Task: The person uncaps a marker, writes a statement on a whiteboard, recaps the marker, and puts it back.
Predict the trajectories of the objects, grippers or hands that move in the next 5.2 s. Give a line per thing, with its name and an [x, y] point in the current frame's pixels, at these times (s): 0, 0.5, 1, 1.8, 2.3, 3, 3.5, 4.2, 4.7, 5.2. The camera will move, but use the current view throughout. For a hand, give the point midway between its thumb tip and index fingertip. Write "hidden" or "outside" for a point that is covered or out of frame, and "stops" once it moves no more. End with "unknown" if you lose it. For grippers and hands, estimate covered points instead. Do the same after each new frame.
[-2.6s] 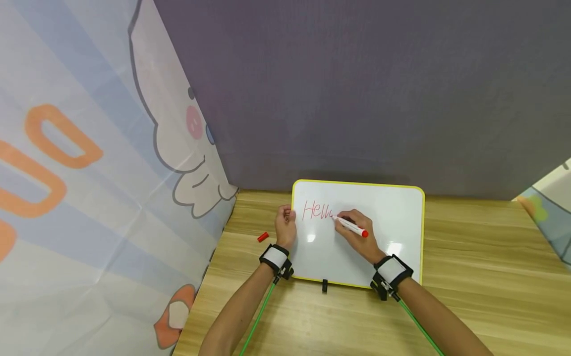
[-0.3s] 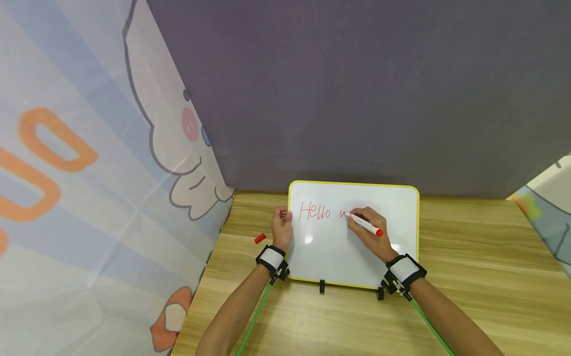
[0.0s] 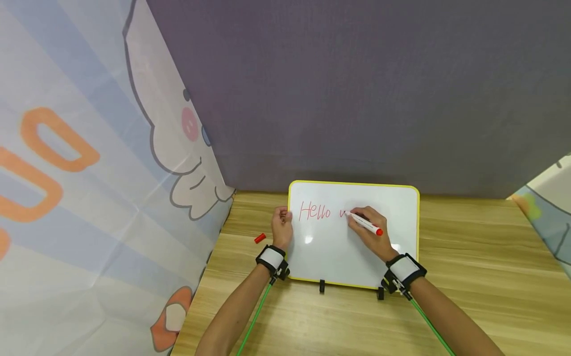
white marker with red end: [365, 222] [366, 228] [372, 224] [371, 225] [374, 225] [378, 223] [377, 222] [384, 225] [383, 225] [389, 224]
right hand: [352, 218] [353, 223] [359, 219] [358, 221] [361, 220] [365, 217] [365, 219] [370, 218] [369, 220] [376, 219]

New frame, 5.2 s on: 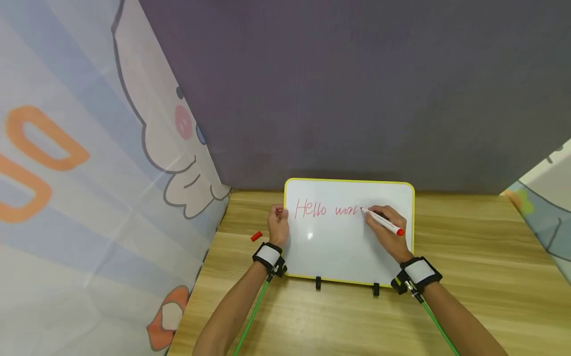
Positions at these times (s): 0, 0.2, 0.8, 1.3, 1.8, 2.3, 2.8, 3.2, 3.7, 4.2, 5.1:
white marker with red end: [385, 222] [385, 220] [384, 219] [384, 220] [382, 227] [383, 224] [382, 228] [386, 227] [393, 220] [392, 228] [392, 231]
right hand: [371, 216] [373, 214] [373, 213] [373, 214] [370, 221] [370, 217] [370, 222] [373, 221] [382, 214] [380, 221] [380, 225]

